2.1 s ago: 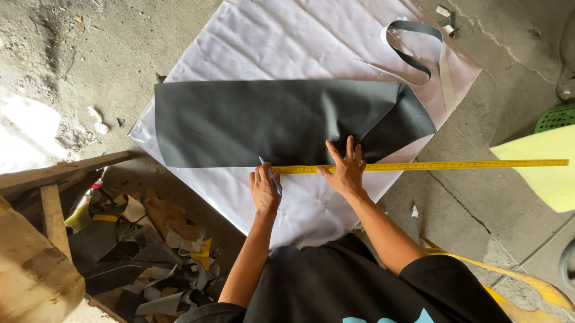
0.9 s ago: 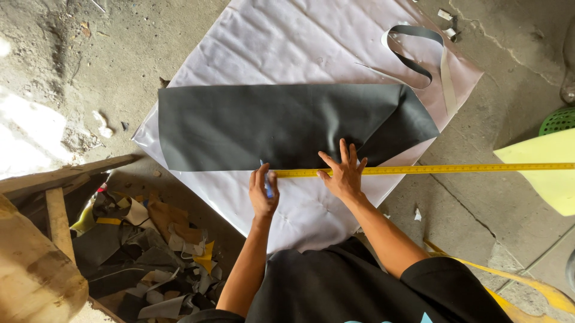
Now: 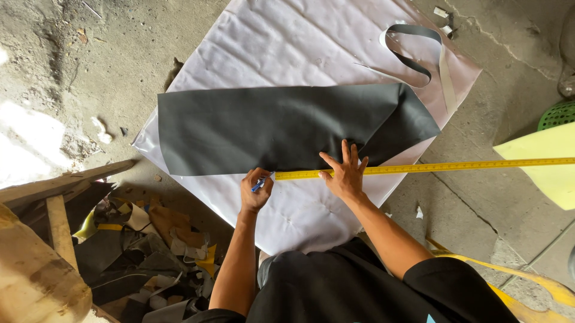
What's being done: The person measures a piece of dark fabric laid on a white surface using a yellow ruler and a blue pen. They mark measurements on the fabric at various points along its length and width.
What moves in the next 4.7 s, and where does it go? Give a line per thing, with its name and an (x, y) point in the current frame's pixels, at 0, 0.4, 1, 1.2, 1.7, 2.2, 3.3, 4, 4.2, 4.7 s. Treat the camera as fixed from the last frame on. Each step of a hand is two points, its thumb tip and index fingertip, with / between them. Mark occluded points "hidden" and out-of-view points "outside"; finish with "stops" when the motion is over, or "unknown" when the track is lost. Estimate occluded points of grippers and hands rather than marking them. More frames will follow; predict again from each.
long yellow ruler: (428, 168) (428, 167) (424, 167) (414, 168) (434, 175) (420, 112) (399, 80) (390, 82) (383, 81) (374, 83)
blue pen: (260, 184) (260, 184) (254, 187) (273, 187) (282, 189) (263, 127) (261, 91) (238, 89) (253, 97) (255, 98)
left hand: (268, 180)/(269, 177) (268, 180)/(270, 177) (262, 181)/(265, 179) (274, 187)/(273, 179) (287, 189)/(281, 189) (273, 127)/(268, 129) (270, 95)/(267, 96) (246, 74)/(257, 86) (262, 90)/(262, 88) (262, 90)/(264, 89)
right hand: (321, 173)/(322, 154) (321, 173)/(322, 153) (323, 174)/(324, 153) (331, 181)/(333, 165) (334, 186)/(336, 181) (328, 121)/(325, 117) (324, 90)/(326, 87) stops

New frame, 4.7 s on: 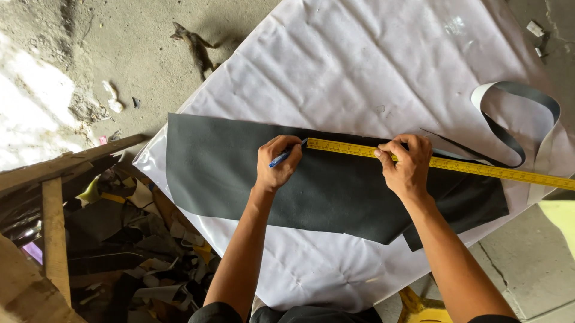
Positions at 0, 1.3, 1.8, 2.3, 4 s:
long yellow ruler: (445, 163) (474, 256) (353, 174) (319, 183) (303, 186)
blue pen: (287, 154) (333, 297) outside outside (283, 322)
left hand: (298, 146)/(300, 145) (320, 279)/(327, 258) (302, 317)/(294, 306) (306, 310)/(295, 302) (291, 315)/(276, 307)
right hand: (376, 149)/(382, 149) (367, 250)/(357, 236) (342, 251)/(349, 232) (322, 173)/(327, 155) (304, 166)/(313, 147)

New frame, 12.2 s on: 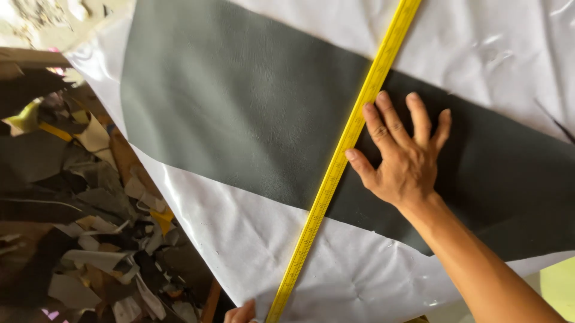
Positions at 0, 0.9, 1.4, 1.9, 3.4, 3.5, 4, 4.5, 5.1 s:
long yellow ruler: (358, 121) (374, 84) (374, 82) (371, 88) (346, 147) (347, 145) (345, 158) (327, 176) (262, 161)
blue pen: hidden (344, 87) (350, 98) (339, 131) (341, 130) (331, 158) (257, 319) (277, 312) outside
dark gray fabric piece: (346, 135) (346, 135) (346, 135) (346, 135) (346, 135) (346, 135) (346, 135) (382, 171) (419, 165)
left hand: (251, 316)/(250, 300) (362, 77)/(366, 72) (370, 83)/(376, 79) (359, 119)/(363, 113) (360, 113)/(362, 107) (346, 142)/(350, 136) (264, 292)/(263, 295) (281, 320)/(266, 301) outside
right hand: (348, 154)/(366, 106) (349, 150)/(366, 106) (350, 150)/(366, 107) (351, 151)/(367, 106) (347, 155)/(363, 107) (345, 155)/(363, 107) (347, 159)/(365, 113) (403, 173)/(435, 138) (449, 219)/(484, 161)

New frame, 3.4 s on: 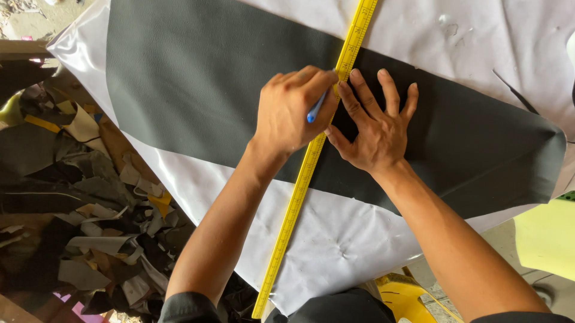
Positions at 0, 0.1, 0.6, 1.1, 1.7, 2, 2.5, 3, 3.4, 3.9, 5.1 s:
long yellow ruler: (325, 121) (326, 119) (325, 131) (310, 149) (249, 138) (349, 168) (504, 308) (569, 219) outside outside (567, 181)
blue pen: (318, 105) (311, 131) (255, 278) (273, 273) outside outside outside (305, 222) (313, 199) (316, 194) (318, 193)
dark gray fabric piece: (328, 112) (328, 112) (328, 112) (361, 142) (395, 133) (398, 127) (388, 122) stops
left hand: (333, 88)/(336, 82) (323, 116)/(326, 110) (259, 255)/(258, 258) (277, 279)/(262, 264) (244, 308)/(233, 315) (263, 318)/(252, 311) (346, 319)/(348, 318) (312, 224)/(303, 213) (325, 198)/(315, 194) (330, 196)/(322, 198) (328, 196)/(322, 202)
right hand: (326, 128)/(340, 82) (325, 129)/(339, 82) (327, 132)/(342, 87) (376, 142)/(402, 108) (421, 182)/(452, 127) (415, 185)/(446, 144) (382, 309)/(393, 284) (479, 215)/(486, 204) (499, 205)/(513, 198) (496, 192)/(512, 183) (492, 182)/(508, 171)

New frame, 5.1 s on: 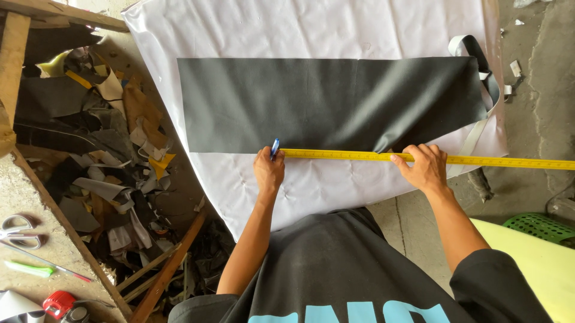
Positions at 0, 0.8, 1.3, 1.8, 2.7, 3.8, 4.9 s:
long yellow ruler: (433, 159) (433, 155) (433, 157) (431, 157) (422, 156) (419, 155) (393, 170)
blue pen: (274, 149) (275, 146) (260, 153) (262, 167) (270, 168) (270, 164) (243, 157)
left hand: (281, 152)/(276, 156) (281, 151)/(276, 155) (266, 150)/(264, 153) (271, 159)/(268, 155) (277, 160)/(274, 159) (270, 160)/(269, 156) (249, 159)/(244, 158)
right hand: (393, 159)/(406, 154) (318, 153)/(321, 141) (317, 152)/(320, 144) (318, 153)/(321, 144) (318, 153)/(321, 143) (317, 154)/(324, 142) (304, 167)/(307, 158)

